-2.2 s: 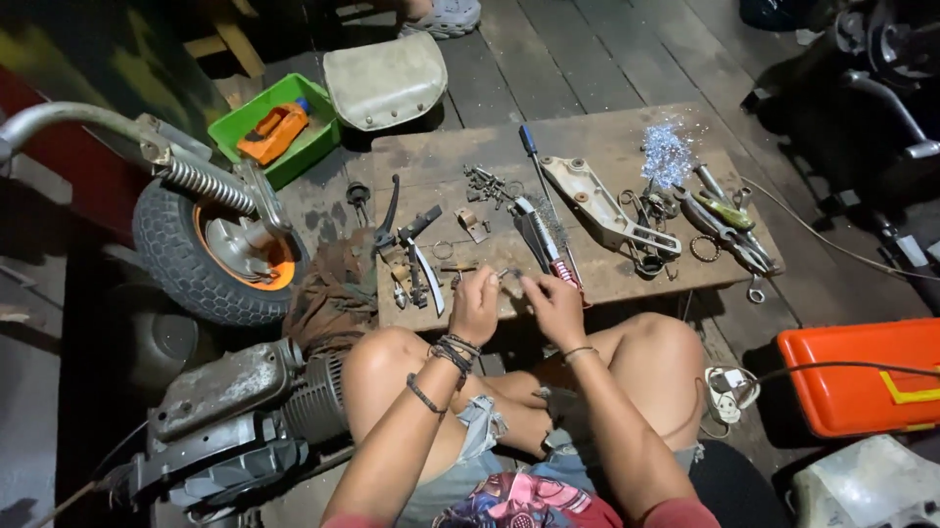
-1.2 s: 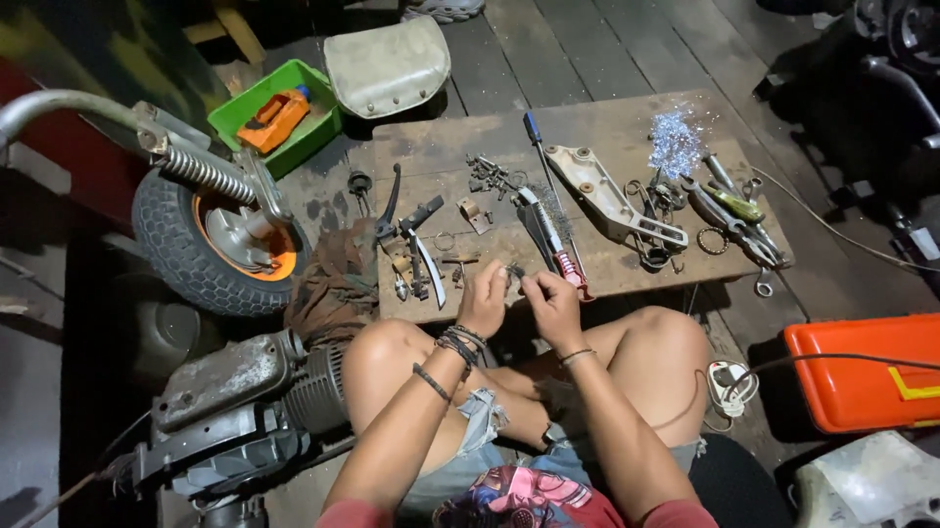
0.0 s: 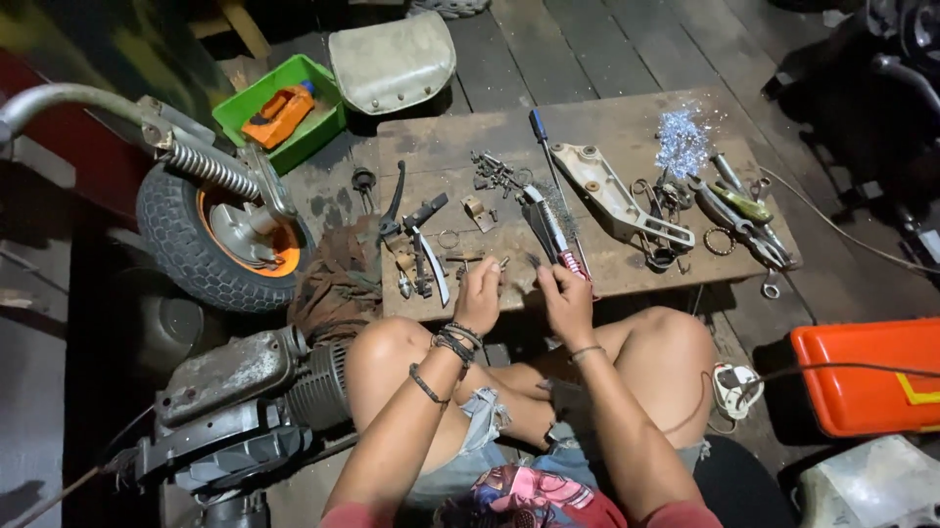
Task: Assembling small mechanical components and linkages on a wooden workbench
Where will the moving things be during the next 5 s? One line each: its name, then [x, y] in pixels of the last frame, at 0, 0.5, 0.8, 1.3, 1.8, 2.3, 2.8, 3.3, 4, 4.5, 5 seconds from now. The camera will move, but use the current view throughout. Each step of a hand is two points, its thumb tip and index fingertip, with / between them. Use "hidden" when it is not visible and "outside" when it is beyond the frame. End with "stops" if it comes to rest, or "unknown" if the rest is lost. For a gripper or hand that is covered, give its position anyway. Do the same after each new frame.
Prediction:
small dark piece of sandpaper: [536, 263] [520, 264] [516, 266] [520, 264] [523, 269] [519, 263] [533, 276] [529, 263] [533, 268] [526, 262] [522, 272]

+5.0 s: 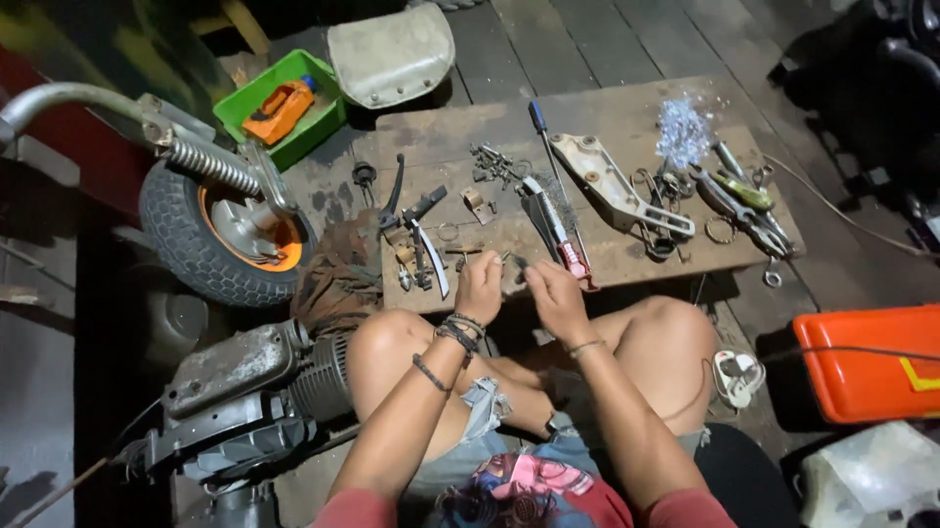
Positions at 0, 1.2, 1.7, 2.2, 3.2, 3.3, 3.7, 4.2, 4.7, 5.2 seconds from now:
right hand: [528, 268]/[537, 296] [538, 266]/[547, 293] [527, 269]/[530, 287] [531, 259]/[545, 282] [538, 256]/[548, 279] [526, 261]/[540, 282] [528, 264]/[544, 278] [532, 265]/[540, 272] [517, 258]/[531, 271] [520, 265]/[535, 279]

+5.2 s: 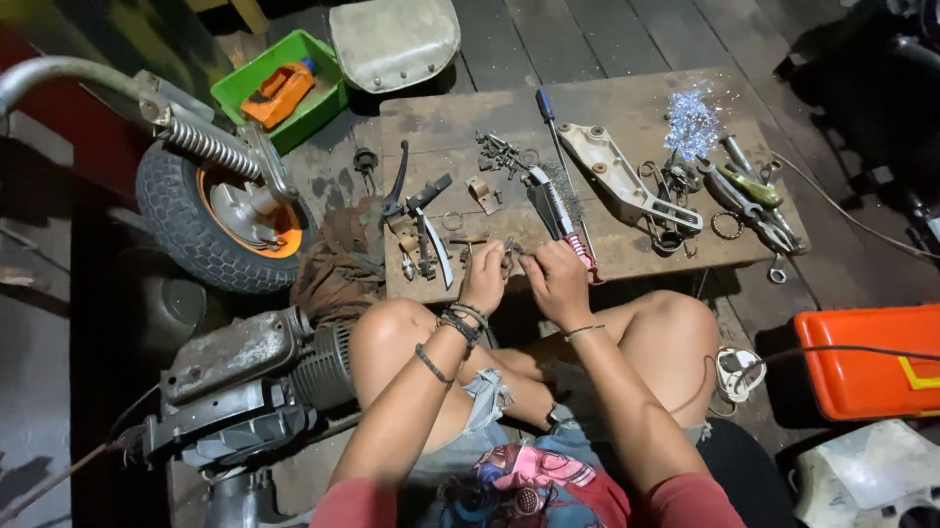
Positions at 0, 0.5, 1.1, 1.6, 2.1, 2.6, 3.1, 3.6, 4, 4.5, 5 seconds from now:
small dark piece of sandpaper: [515, 249] [520, 253] [532, 249] [519, 250] [532, 252] [530, 255] [534, 248] [530, 255] [521, 258] [531, 249] [539, 253]
right hand: [522, 257]/[538, 271] [528, 255]/[531, 273] [540, 256]/[542, 270] [530, 253]/[529, 264] [541, 257]/[539, 259] [538, 261]/[539, 257] [539, 257]/[547, 253] [540, 263]/[545, 254] [527, 262]/[531, 254] [540, 258]/[543, 260] [547, 259]/[544, 265]

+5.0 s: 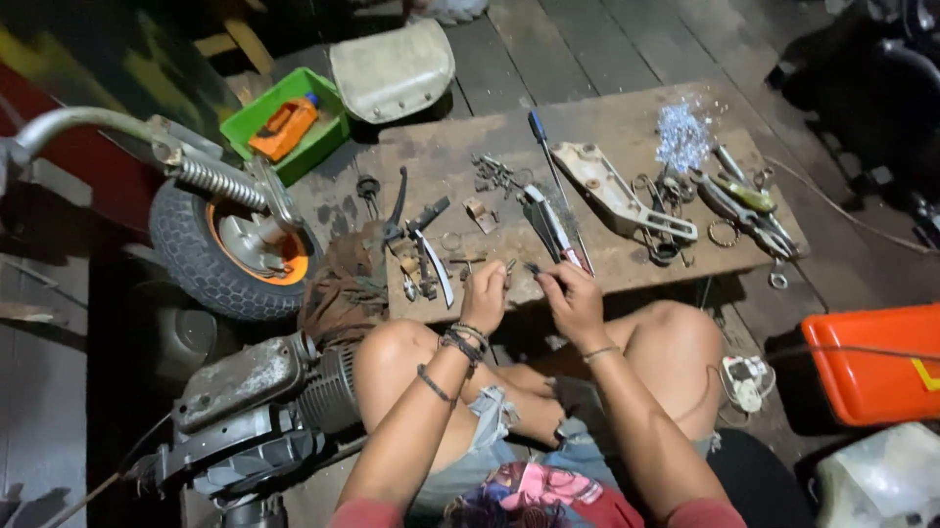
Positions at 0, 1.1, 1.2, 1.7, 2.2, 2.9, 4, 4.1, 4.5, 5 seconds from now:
small metal bolt-like part: [510, 265] [509, 274] [510, 271] [499, 264] [484, 262] [501, 266] stops
left hand: [501, 269]/[501, 291] [503, 273]/[504, 294] [504, 274]/[503, 295] [492, 267]/[495, 289] [475, 268]/[482, 288] [495, 269]/[498, 290] stops
right hand: [540, 275]/[538, 281] [528, 276]/[531, 289] [527, 270]/[531, 284] [538, 271]/[538, 283] [524, 270]/[530, 285] [535, 272]/[539, 288] [530, 279]/[531, 290] [526, 278]/[527, 288] [535, 274]/[535, 285] [523, 283]/[524, 292]

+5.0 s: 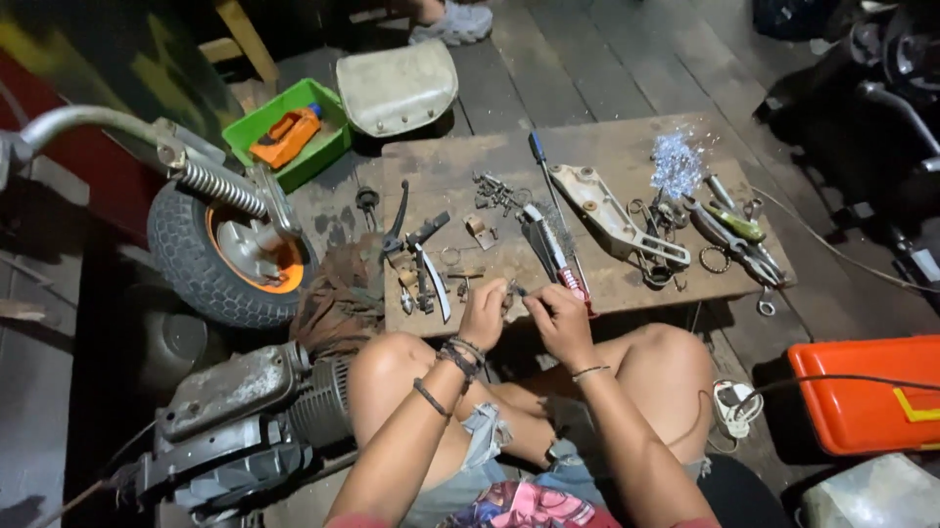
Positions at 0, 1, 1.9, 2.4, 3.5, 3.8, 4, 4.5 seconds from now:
small metal bolt-like part: [510, 286] [501, 294] [557, 290] [542, 277] [513, 259] [502, 254] [506, 264] [507, 260]
small dark piece of sandpaper: [520, 290] [524, 291] [572, 293] [574, 270] [543, 248] [532, 250] [514, 265] [537, 255]
left hand: [502, 288]/[503, 310] [494, 297]/[493, 317] [549, 295]/[548, 318] [536, 285]/[536, 308] [505, 265]/[505, 288] [492, 260]/[493, 283] [496, 267]/[494, 290] [499, 263]/[499, 291]
right hand: [527, 298]/[528, 307] [533, 301]/[535, 309] [579, 300]/[576, 324] [582, 278]/[580, 302] [543, 256]/[544, 273] [536, 257]/[536, 273] [517, 267]/[520, 285] [539, 264]/[540, 281]

